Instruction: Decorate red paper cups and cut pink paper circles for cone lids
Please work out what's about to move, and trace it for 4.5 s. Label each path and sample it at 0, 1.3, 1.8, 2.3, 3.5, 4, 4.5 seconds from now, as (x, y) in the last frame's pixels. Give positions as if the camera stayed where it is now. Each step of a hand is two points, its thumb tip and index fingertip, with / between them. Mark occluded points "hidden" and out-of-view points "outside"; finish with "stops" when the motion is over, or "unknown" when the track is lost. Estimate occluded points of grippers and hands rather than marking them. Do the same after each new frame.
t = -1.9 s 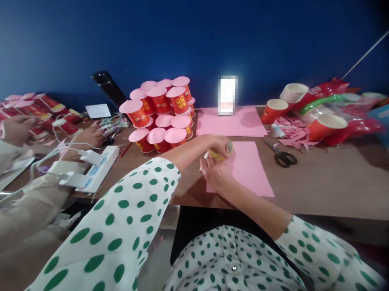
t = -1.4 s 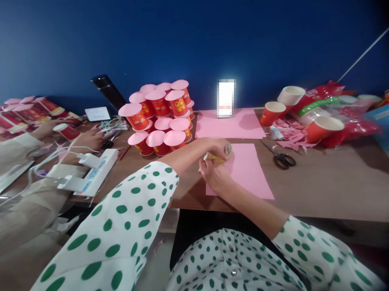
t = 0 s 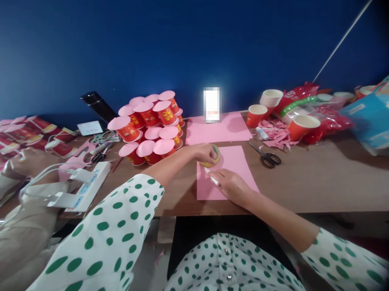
yellow-green tape roll: (210, 157) (210, 156) (210, 156) (208, 155) (234, 151) (231, 152) (230, 153)
white marker pen: (212, 177) (231, 169) (232, 170) (231, 176) (285, 171) (283, 170) (281, 172)
left hand: (214, 164)/(209, 160) (215, 164)/(209, 161) (214, 164)/(209, 160) (211, 158)/(206, 159) (232, 162)/(234, 162) (230, 160)/(232, 162) (231, 168)/(231, 159)
right hand: (215, 180)/(208, 176) (232, 172)/(226, 166) (234, 173)/(229, 168) (231, 179)/(227, 174) (281, 177)/(276, 169) (279, 176)/(274, 169) (277, 179)/(271, 169)

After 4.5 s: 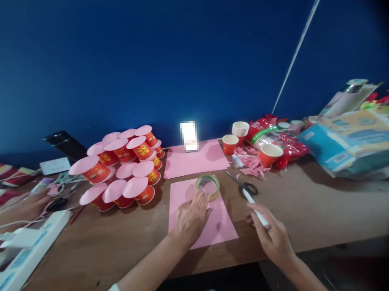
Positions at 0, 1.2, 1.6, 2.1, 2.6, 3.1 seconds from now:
white marker pen: (256, 209) (206, 185) (206, 185) (214, 182) (235, 200) (237, 192)
left hand: (208, 207)/(208, 195) (205, 240)/(206, 221) (206, 240)/(206, 221) (205, 240)/(206, 221) (204, 239)/(204, 218) (201, 221)/(203, 218)
right hand: (254, 217)/(247, 206) (205, 197)/(199, 195) (205, 198)/(199, 194) (208, 195)/(204, 188) (232, 214)/(224, 207) (232, 206)/(224, 198)

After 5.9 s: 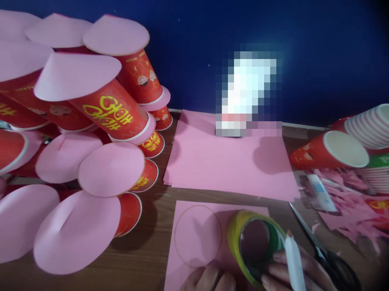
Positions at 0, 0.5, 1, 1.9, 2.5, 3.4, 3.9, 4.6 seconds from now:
yellow-green tape roll: hidden hidden (259, 250) (265, 260) (267, 257) (269, 259) (260, 248) (264, 253)
white marker pen: hidden hidden (286, 260) (289, 258) (285, 247) outside (363, 282) outside

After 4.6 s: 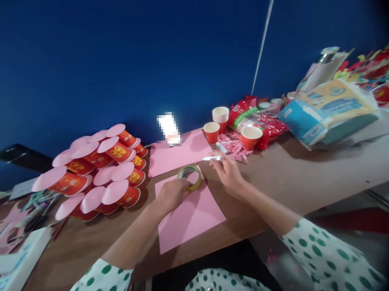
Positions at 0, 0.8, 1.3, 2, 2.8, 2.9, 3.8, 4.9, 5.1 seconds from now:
yellow-green tape roll: (190, 178) (189, 179) (189, 183) (188, 183) (188, 183) (187, 182) (187, 183) (186, 186) (186, 186)
white marker pen: (212, 158) (186, 157) (186, 158) (187, 157) (187, 158) (187, 158) (186, 158) (160, 185) (162, 187)
left hand: (189, 189)/(189, 190) (191, 188)/(186, 195) (182, 193)/(184, 197) (188, 194)/(192, 193) stops
right hand: (212, 160)/(208, 158) (187, 167)/(183, 166) (189, 171)/(186, 170) (191, 170)/(186, 169) (190, 171)/(186, 170) (190, 171)/(186, 170) (190, 171)/(185, 169) (155, 188)/(164, 187) (157, 192)/(166, 190)

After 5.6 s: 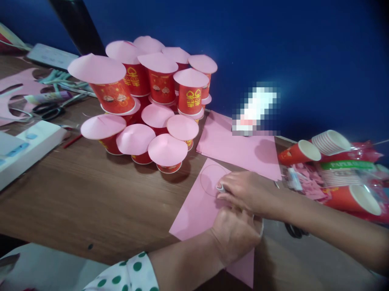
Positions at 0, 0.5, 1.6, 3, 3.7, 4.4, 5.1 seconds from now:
yellow-green tape roll: (246, 205) (245, 203) (249, 197) (255, 198) (255, 198) (258, 201) (262, 211)
white marker pen: (221, 189) (220, 186) (237, 167) (292, 190) (296, 220) (293, 253) (229, 240)
left hand: (251, 217)/(251, 217) (252, 216)/(252, 218) (250, 216)/(252, 218) (254, 214)/(256, 212) (256, 215)/(253, 209) (261, 220)/(256, 213) (263, 225)/(254, 220)
right hand: (217, 197)/(224, 195) (216, 193)/(224, 192) (234, 164)/(237, 172) (291, 189)/(282, 193) (298, 222)/(287, 218) (291, 258)/(284, 248) (232, 253)/(227, 230)

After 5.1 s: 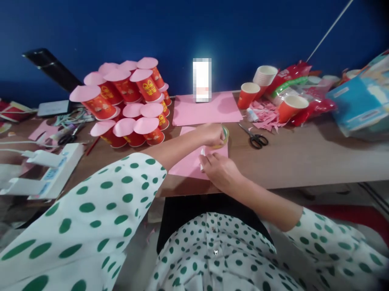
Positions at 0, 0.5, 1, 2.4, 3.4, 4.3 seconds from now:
yellow-green tape roll: (219, 137) hidden hidden (221, 136) (220, 135) (236, 115)
white marker pen: (202, 160) (203, 157) (203, 156) (231, 155) (253, 146) (282, 141)
right hand: (204, 164)/(201, 157) (203, 159)/(202, 151) (204, 158)/(202, 149) (231, 157)/(225, 152) (253, 146)/(249, 143) (267, 151)/(275, 137)

